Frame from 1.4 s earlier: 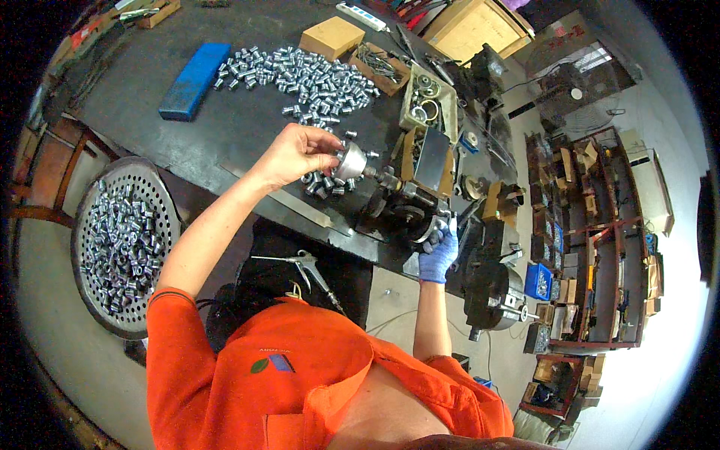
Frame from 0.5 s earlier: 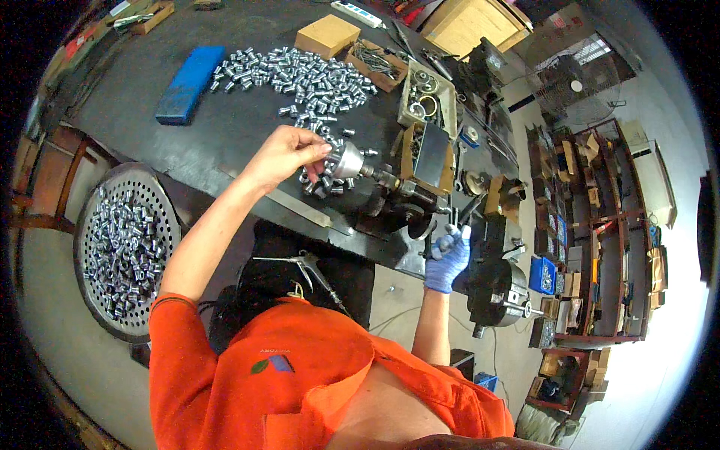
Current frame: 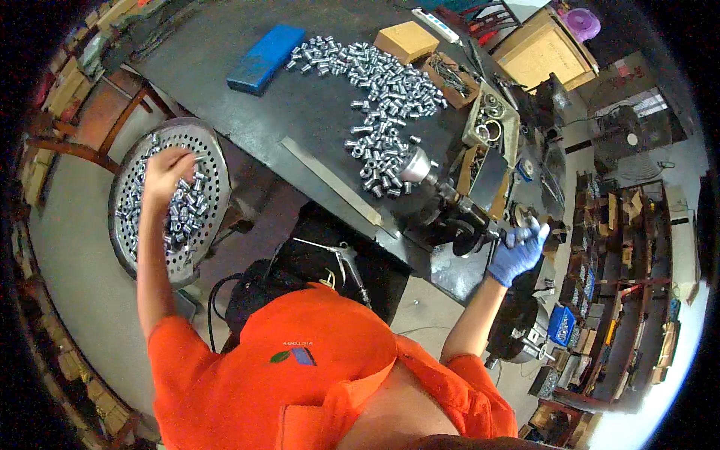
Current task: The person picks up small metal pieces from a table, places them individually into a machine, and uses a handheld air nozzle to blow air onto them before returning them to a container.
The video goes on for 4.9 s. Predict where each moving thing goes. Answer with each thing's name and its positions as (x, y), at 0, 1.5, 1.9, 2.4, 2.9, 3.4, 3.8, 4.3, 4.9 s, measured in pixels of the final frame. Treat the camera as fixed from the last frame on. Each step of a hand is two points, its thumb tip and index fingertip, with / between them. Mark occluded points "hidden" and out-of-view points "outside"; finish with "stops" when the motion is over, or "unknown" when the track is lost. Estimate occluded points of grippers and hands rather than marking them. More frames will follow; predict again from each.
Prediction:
machine crank handle: (519, 235) (475, 264) (518, 251) (478, 247) (498, 219) (476, 258) (520, 241) (481, 240) (476, 252)
small metal sleeve: hidden (403, 155) (404, 158) (404, 159) (405, 152) (397, 153) (236, 149) hidden hidden
left hand: (193, 160)/(191, 159) (398, 154)/(404, 150) (397, 161)/(406, 153) (397, 162)/(407, 151) (400, 156)/(403, 151) (393, 149)/(394, 148) (231, 147)/(232, 149) (348, 151)/(331, 144) (395, 155)/(401, 153)
right hand: (549, 229)/(532, 221) (504, 253)/(488, 252) (549, 243)/(527, 236) (498, 231)/(487, 230) (514, 207)/(503, 206) (501, 244)/(485, 241) (550, 233)/(533, 225) (502, 224)/(493, 219) (496, 240)/(488, 240)

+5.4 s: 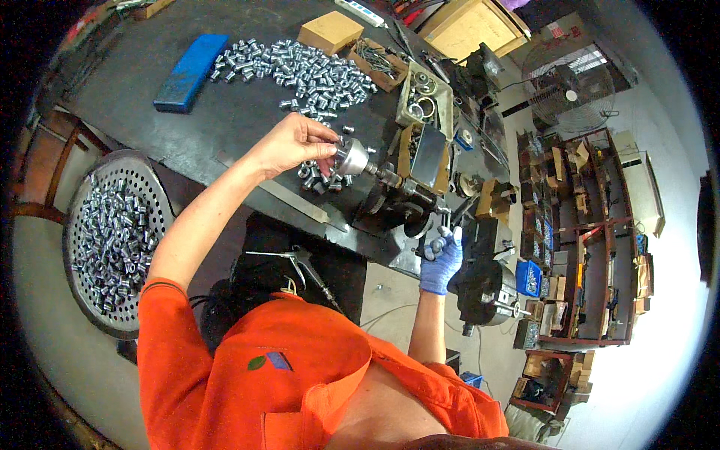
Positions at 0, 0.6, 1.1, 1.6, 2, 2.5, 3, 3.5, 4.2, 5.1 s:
machine crank handle: (436, 245) (453, 241) (443, 199) (439, 205) (467, 233) (457, 189) (428, 238) (427, 227) (427, 232) (434, 210)
small metal sleeve: (339, 150) (338, 151) (339, 152) (341, 150) (335, 151) (294, 151) hidden hidden hidden hidden
left hand: (333, 151)/(340, 145) (330, 156)/(342, 146) (335, 156)/(342, 142) (336, 153)/(342, 146) (332, 148)/(332, 149) (287, 145)/(289, 145) (128, 195)/(123, 190) (283, 134)/(285, 126) (334, 154)/(339, 146) (332, 156)/(340, 144)
right hand: (459, 231)/(445, 229) (480, 227)/(458, 226) (457, 182)/(445, 185) (454, 184)/(442, 187) (497, 227)/(475, 217) (480, 175)/(464, 176) (451, 222)/(437, 222) (446, 218)/(438, 217) (451, 221)/(438, 218) (447, 189)/(437, 188)

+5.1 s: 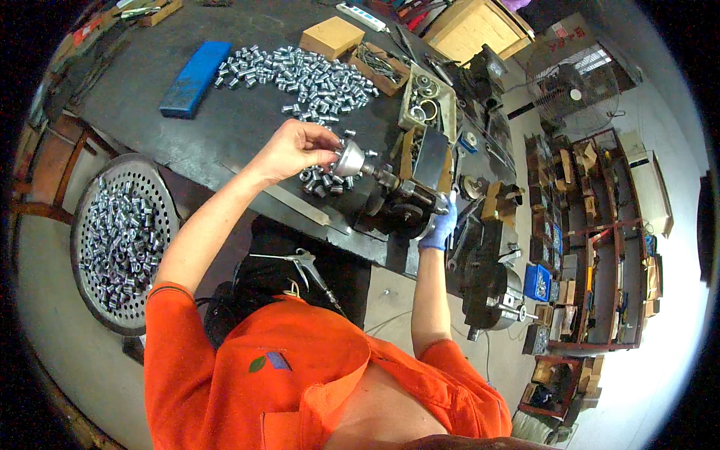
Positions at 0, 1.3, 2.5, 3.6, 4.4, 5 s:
machine crank handle: (439, 214) (454, 193) (431, 234) (439, 248) (433, 226) (473, 211)
small metal sleeve: (339, 153) (288, 150) hidden hidden hidden hidden
left hand: (332, 158)/(340, 147) (283, 145)/(285, 143) (283, 163)/(284, 155) (332, 158)/(340, 147) stops
right hand: (452, 192)/(442, 192) (471, 175)/(459, 179) (448, 219)/(439, 216) (465, 233)/(446, 232) (447, 200)/(437, 200) (500, 200)/(483, 195)

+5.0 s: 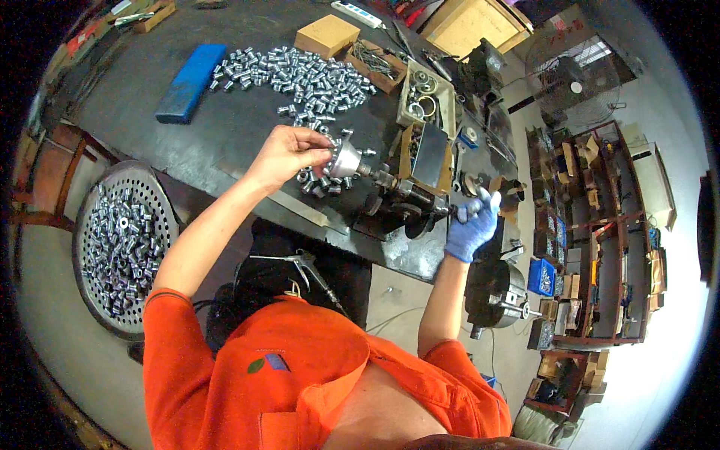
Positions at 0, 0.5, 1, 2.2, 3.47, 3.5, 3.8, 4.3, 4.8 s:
machine crank handle: (472, 208) (439, 205) (452, 245) (433, 234) (442, 245) (441, 244) (434, 220) (461, 240) (473, 198)
small metal sleeve: (333, 153) (328, 151) (122, 225) hidden hidden hidden hidden hidden hidden
small metal sleeve: hidden hidden hidden (334, 154) (335, 156) (336, 155) (337, 151) (328, 155) (169, 180)
left hand: (328, 155)/(332, 148) (322, 148)/(325, 144) (123, 228)/(117, 219) (327, 154)/(333, 146) (330, 153)/(332, 148) (333, 153)/(333, 152) (335, 142)/(325, 157) (330, 137)/(318, 164) (161, 166)/(163, 187)
right hand: (500, 197)/(483, 191) (453, 186)/(440, 191) (477, 235)/(457, 228) (453, 217)/(440, 217) (465, 227)/(444, 228) (466, 227)/(444, 228) (447, 198)/(437, 202) (488, 232)/(467, 224) (499, 187)/(480, 183)

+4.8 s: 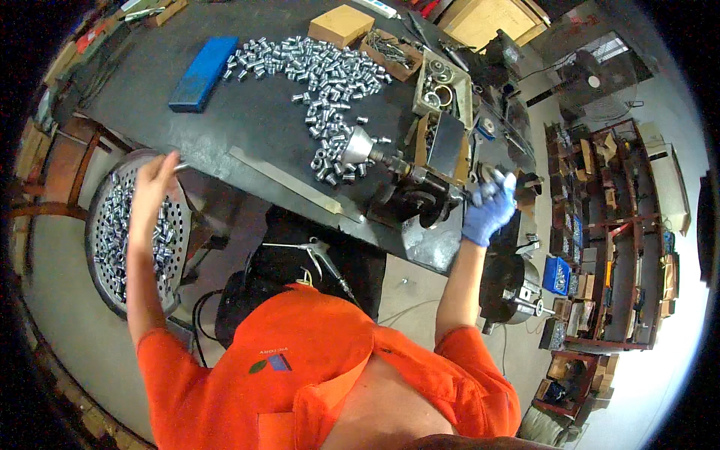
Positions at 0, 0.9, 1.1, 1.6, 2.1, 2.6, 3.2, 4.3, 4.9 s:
machine crank handle: (489, 189) (447, 224) (448, 222) (446, 224) (441, 224) (481, 213) (444, 219) (456, 194) (452, 237)
small metal sleeve: hidden hidden hidden (312, 132) (346, 141) (341, 141) (345, 142) (318, 136) hidden
left hand: (174, 153)/(175, 174) (295, 152)/(297, 145) (296, 152)/(296, 145) (314, 142)/(314, 139) (340, 142)/(348, 135) (332, 145)/(340, 132) (338, 147)/(345, 136) (311, 131)/(314, 129) (221, 160)/(216, 153)
right hand: (516, 178)/(496, 173) (465, 206)/(455, 207) (466, 206)/(456, 206) (465, 211)/(454, 207) (472, 206)/(454, 202) (518, 204)/(492, 197) (460, 205)/(455, 199) (474, 176)/(461, 178) (477, 223)/(461, 220)

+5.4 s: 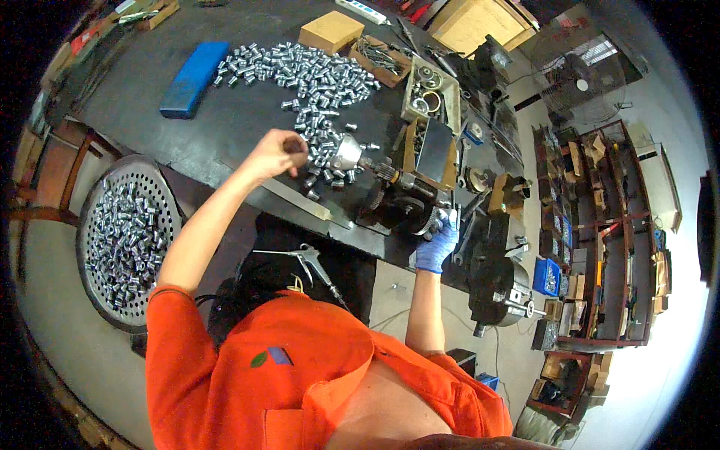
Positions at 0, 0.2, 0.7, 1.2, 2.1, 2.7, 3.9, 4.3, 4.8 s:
metal air blow gun: (307, 255) (307, 255) (307, 255) (307, 255) (307, 255) (306, 258) (354, 270) (393, 300) (392, 308)
machine crank handle: (435, 229) (436, 227) (455, 239) (458, 184) (430, 241) stops
small metal sleeve: (302, 154) (329, 146) (337, 147) (336, 143) (322, 145) (259, 207) (276, 240) (259, 220) (270, 228)
left hand: (307, 160)/(306, 155) (322, 147)/(329, 139) (330, 151)/(339, 142) (336, 136)/(338, 142) (319, 145)/(315, 145) (255, 215)/(264, 200) (278, 246)/(284, 231) (257, 217)/(260, 219) (270, 228)/(269, 227)
right hand: (453, 211)/(446, 209) (455, 212)/(445, 210) (485, 225)/(462, 223) (479, 166)/(464, 167) (437, 251)/(441, 245) (309, 266)/(310, 276) (339, 289)/(340, 288) (387, 318)/(398, 322) (387, 321)/(401, 334)

